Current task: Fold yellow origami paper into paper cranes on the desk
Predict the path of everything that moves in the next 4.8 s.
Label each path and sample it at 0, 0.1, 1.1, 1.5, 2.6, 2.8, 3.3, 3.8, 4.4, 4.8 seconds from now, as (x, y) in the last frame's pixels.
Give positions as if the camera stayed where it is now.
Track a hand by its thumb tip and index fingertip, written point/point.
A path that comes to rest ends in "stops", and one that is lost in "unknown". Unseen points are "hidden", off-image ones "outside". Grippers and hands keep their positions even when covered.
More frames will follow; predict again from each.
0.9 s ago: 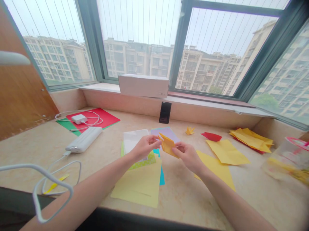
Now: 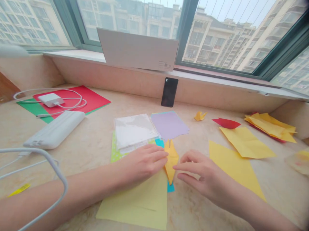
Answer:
partly folded yellow origami paper: (170, 160) (171, 162) (171, 162) (173, 164) (173, 165) (175, 171) (176, 171) (175, 167) stops
left hand: (163, 168)/(170, 166) (163, 170)/(171, 168) (162, 171)/(170, 172) (160, 168)/(173, 166) (165, 177)/(176, 172) (165, 178)/(177, 175) (167, 183)/(175, 181) (168, 186)/(171, 174) (162, 167)/(167, 168) (163, 171)/(167, 172)
right hand: (180, 175)/(173, 175) (182, 171)/(174, 171) (180, 164)/(177, 168) (181, 159)/(179, 164) (180, 165)/(176, 169) (179, 165)/(176, 163) (177, 164)/(171, 154) (178, 162)/(175, 160) (178, 164)/(172, 156) (178, 163)/(172, 157)

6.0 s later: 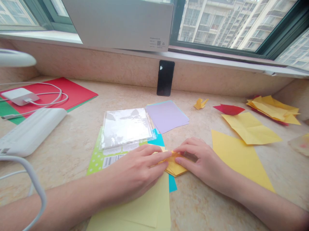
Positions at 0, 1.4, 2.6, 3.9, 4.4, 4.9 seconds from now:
partly folded yellow origami paper: (174, 164) (176, 154) (177, 139) (181, 144) (181, 139) (179, 138)
left hand: (162, 172)/(170, 172) (164, 161)/(159, 128) (178, 142)/(181, 135) (179, 146)/(171, 139) (175, 138)/(174, 137) (174, 135)/(167, 132)
right hand: (177, 158)/(173, 156) (183, 147)/(177, 149) (188, 143)/(183, 134) (190, 150)/(176, 148) (187, 141)/(178, 145) (185, 141)/(177, 144)

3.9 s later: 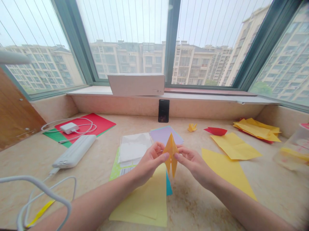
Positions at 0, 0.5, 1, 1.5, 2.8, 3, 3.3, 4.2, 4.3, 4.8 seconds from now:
partly folded yellow origami paper: (171, 153) (172, 151) (171, 150) (173, 141) (174, 147) (174, 149) (173, 154) (176, 169) stops
left hand: (169, 153)/(167, 151) (168, 150)/(169, 150) (167, 147)/(164, 147) (171, 144)/(166, 135) (173, 147)/(176, 144) (174, 150)/(177, 146) (177, 155)/(174, 149) (170, 187)/(173, 178) (169, 186)/(172, 178) (169, 183)/(174, 176)
right hand: (175, 154)/(169, 156) (175, 151)/(172, 156) (174, 152)/(171, 156) (175, 143)/(173, 148) (177, 147)/(174, 139) (179, 146)/(178, 135) (176, 150)/(173, 145) (177, 167)/(176, 168) (178, 167)/(176, 169) (181, 167)/(173, 168)

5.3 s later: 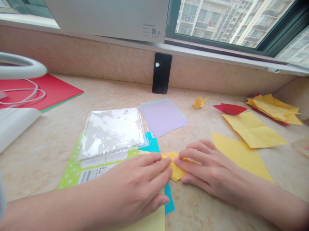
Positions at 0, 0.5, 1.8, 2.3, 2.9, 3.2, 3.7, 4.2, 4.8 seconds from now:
partly folded yellow origami paper: (175, 166) (174, 166) (175, 167) (175, 167) (173, 175) (176, 179) (176, 170) stops
left hand: (170, 198)/(179, 180) (168, 197)/(178, 180) (169, 200)/(181, 179) (165, 185)/(176, 171) (162, 177)/(175, 176) (160, 172)/(176, 169) (164, 174)/(173, 172) (163, 174)/(175, 165) (160, 173)/(173, 171)
right hand: (184, 179)/(176, 168) (183, 168)/(183, 174) (185, 170)/(181, 173) (180, 162)/(177, 163) (180, 170)/(178, 176) (177, 167)/(171, 173) (181, 160)/(175, 159) (182, 166)/(174, 166) (177, 159)/(173, 161)

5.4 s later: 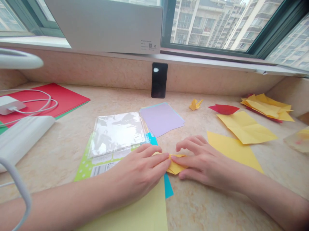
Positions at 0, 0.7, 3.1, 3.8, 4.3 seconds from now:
partly folded yellow origami paper: (174, 163) (172, 161) (178, 162) (171, 136) (168, 126)
left hand: (163, 170)/(172, 171) (166, 173)/(175, 170) (164, 177)/(175, 177) (182, 155)/(181, 155) (171, 125)/(173, 131)
right hand: (180, 173)/(174, 167) (175, 160)/(174, 166) unknown

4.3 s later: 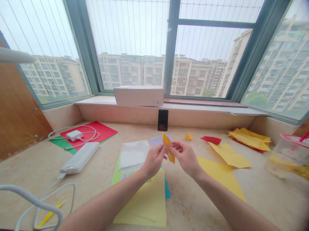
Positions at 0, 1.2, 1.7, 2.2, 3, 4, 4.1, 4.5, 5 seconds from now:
partly folded yellow origami paper: (168, 148) (169, 159) (170, 160) (172, 157) (177, 150) (178, 151) stops
left hand: (169, 147)/(172, 152) (170, 157)/(170, 159) (172, 159)/(172, 160) (175, 167)/(175, 155) (175, 163)/(172, 164) (176, 167)/(173, 169) (176, 166)/(173, 169) (176, 168)/(175, 172) (177, 168)/(175, 171)
right hand: (169, 147)/(169, 145) (170, 157)/(171, 157) (173, 159)/(171, 158) (175, 154)/(173, 152) (179, 148)/(178, 147) stops

